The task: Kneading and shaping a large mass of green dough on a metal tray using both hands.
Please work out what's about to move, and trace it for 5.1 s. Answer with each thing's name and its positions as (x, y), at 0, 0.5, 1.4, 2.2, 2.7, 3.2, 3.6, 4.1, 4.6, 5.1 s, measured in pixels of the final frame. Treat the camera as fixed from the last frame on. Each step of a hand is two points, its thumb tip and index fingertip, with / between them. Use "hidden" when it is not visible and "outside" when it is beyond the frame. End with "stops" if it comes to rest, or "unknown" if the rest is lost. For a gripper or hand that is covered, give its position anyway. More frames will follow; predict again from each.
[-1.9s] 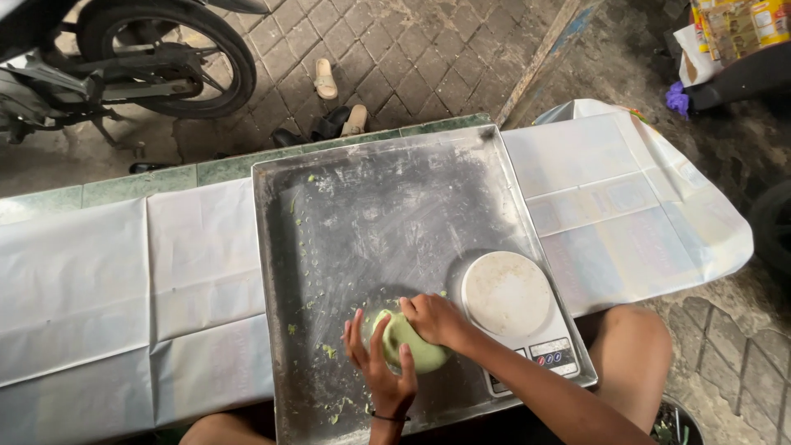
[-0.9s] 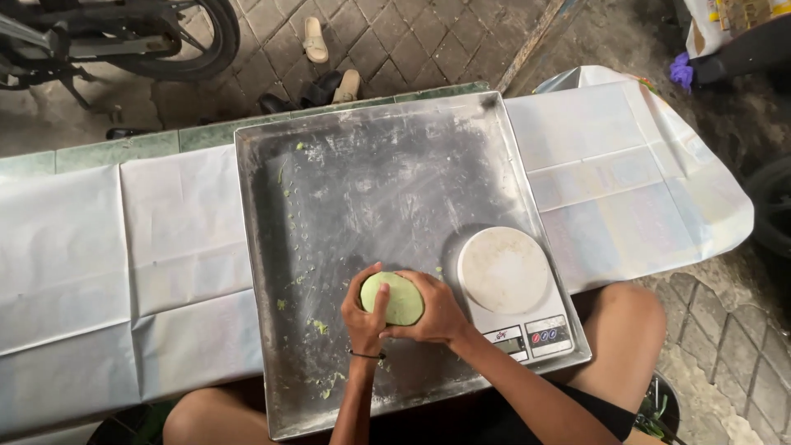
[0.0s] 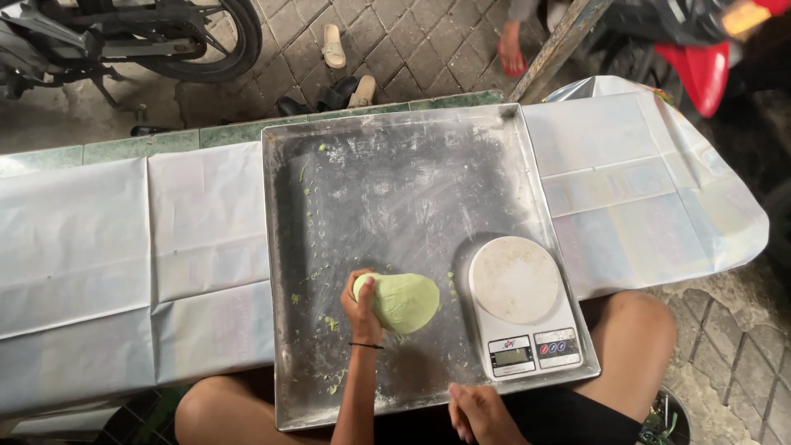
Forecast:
light green dough ball: (400, 302) (400, 302) (427, 366) (459, 373) (459, 366) (503, 351) (482, 348) (418, 352) (418, 334) (428, 361)
square metal tray: (413, 257) (404, 261) (433, 280) (433, 280) (429, 272) (426, 267) (416, 266) stops
left hand: (370, 282)/(374, 277) (359, 284)/(368, 277) (406, 331)/(436, 296) (452, 330)/(453, 288) unknown
right hand: (454, 391)/(459, 426) (481, 369)/(476, 410) (444, 338)/(434, 323) (484, 339)/(449, 336) (483, 409)/(465, 389) (499, 374)/(503, 350) (482, 331)/(498, 322) (432, 328)/(430, 308) (410, 339)/(414, 304) (435, 321)/(429, 338)

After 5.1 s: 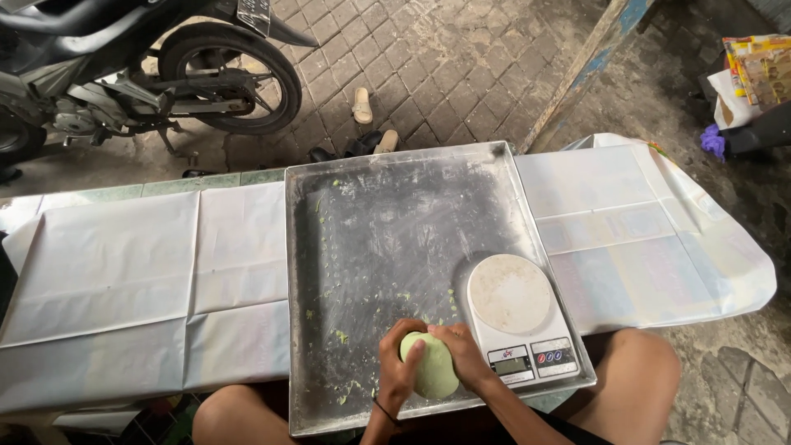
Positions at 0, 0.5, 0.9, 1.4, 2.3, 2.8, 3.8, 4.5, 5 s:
light green dough ball: (430, 365) (432, 364) (423, 357) (427, 375) (427, 328) (423, 318) (412, 327) (433, 313) (420, 337)
left hand: (424, 347)/(428, 334) (405, 334)/(415, 346) (404, 335)/(406, 348) (419, 343)/(433, 324) (398, 316)/(421, 313) (383, 293)/(405, 286) (382, 307)/(376, 275) (391, 305)/(399, 281) (389, 338)/(417, 324)
right hand: (438, 329)/(433, 347) (464, 314)/(429, 334) (414, 370)/(424, 312) (429, 379)/(415, 356) (457, 309)/(431, 303) (418, 319)/(423, 317) (399, 301)/(397, 307) (437, 287)/(438, 298) (427, 313)/(424, 316)

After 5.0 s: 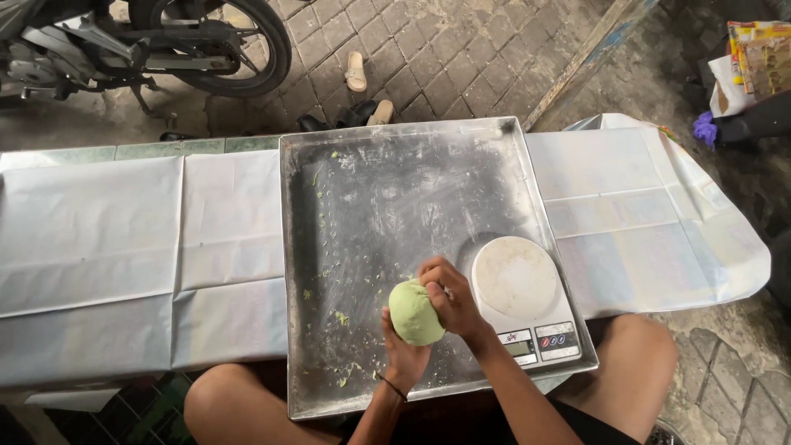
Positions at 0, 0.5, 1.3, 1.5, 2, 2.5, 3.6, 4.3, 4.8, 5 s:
light green dough ball: (418, 311) (413, 316) (423, 346) (420, 342) (415, 296) (410, 292) (438, 309) (439, 330) (456, 310) (451, 308)
left hand: (383, 312)/(411, 298) (416, 334)/(393, 286) (401, 336)/(422, 298) (394, 310)/(382, 262) (433, 302)/(403, 270) (393, 285)/(399, 262) (397, 294)/(423, 293) (433, 317)/(424, 313) (412, 304)/(413, 261) (437, 320)/(420, 276)
right hand: (429, 288)/(427, 291) (436, 280)/(412, 289) (429, 316)/(402, 282) (427, 320)/(405, 322) (430, 271)/(419, 248) (403, 279)/(396, 256) (476, 291)/(448, 281) (462, 319)/(451, 306) (498, 294)/(473, 280) (494, 300)/(466, 285)

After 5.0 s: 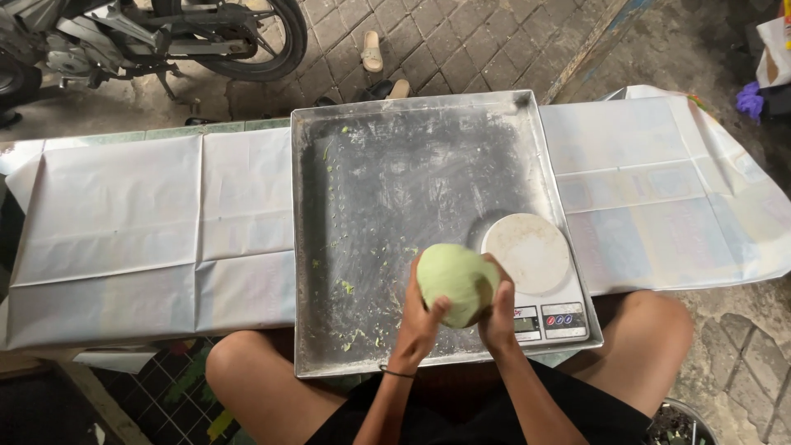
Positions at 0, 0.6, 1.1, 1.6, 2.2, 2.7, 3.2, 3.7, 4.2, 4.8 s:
light green dough ball: (456, 284) (443, 304) (408, 274) (449, 269) (443, 293) (429, 289) (438, 276) (447, 271) (406, 278) (436, 296)
left hand: (438, 293)/(429, 254) (451, 324)/(444, 287) (390, 270)/(398, 270) (463, 280)/(426, 255) (460, 292)/(437, 262) (431, 268)/(424, 276) (444, 264)/(432, 260) (373, 272)/(393, 230) (368, 273)/(384, 274) (420, 281)/(428, 257)
right hand: (499, 277)/(473, 263) (474, 265)/(466, 225) (481, 268)/(451, 247) (477, 266)/(485, 253) (484, 261)/(466, 285) (469, 231)/(457, 213) (435, 280)/(438, 264) (459, 265)/(464, 249) (458, 288)/(471, 236) (446, 277)/(447, 288)

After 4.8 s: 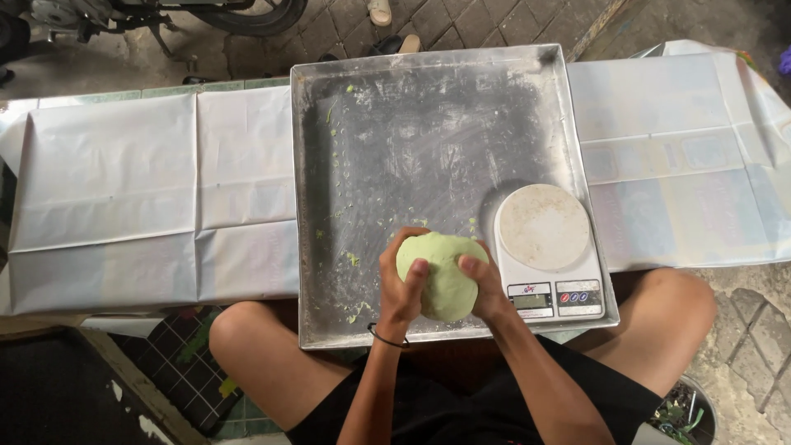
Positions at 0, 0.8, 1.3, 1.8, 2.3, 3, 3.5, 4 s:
light green dough ball: (442, 274) (449, 284) (425, 266) (443, 267) (416, 277) (432, 213) (424, 223) (419, 216)
left hand: (426, 259)/(435, 232) (464, 306)/(445, 237) (384, 274)/(399, 246) (392, 241)/(415, 217) (376, 282)/(409, 262) (447, 233)/(425, 190) (402, 212)/(415, 202) (399, 185)/(401, 214)
right hand: (453, 255)/(454, 265) (507, 251)/(448, 187) (494, 251)/(455, 244) (472, 257)/(461, 273) (445, 245)/(438, 197) (449, 210)/(443, 186) (408, 238)/(425, 202) (409, 201)/(427, 205)

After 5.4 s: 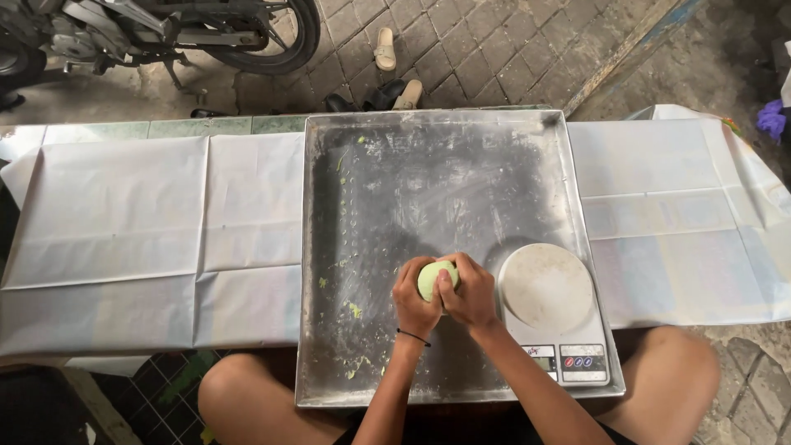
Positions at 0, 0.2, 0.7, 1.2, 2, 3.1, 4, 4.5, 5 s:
light green dough ball: (436, 282) (439, 275) (441, 264) (436, 264) (442, 264) (441, 315) (461, 304) (448, 321) (467, 311)
left hand: (442, 277)/(435, 264) (442, 262)/(435, 262) (429, 233)/(428, 252) (461, 373)/(453, 355) (482, 358)/(469, 354) (436, 286)/(426, 309) (495, 342)/(447, 271) (462, 337)/(445, 306) (420, 324)/(420, 285)
right hand: (440, 271)/(439, 268) (441, 253)/(451, 265) (437, 219)/(450, 257) (438, 219)/(441, 248) (453, 224)/(462, 256) (434, 303)/(443, 306) (482, 305)/(470, 289) (465, 303)/(461, 261) (497, 290)/(484, 299)

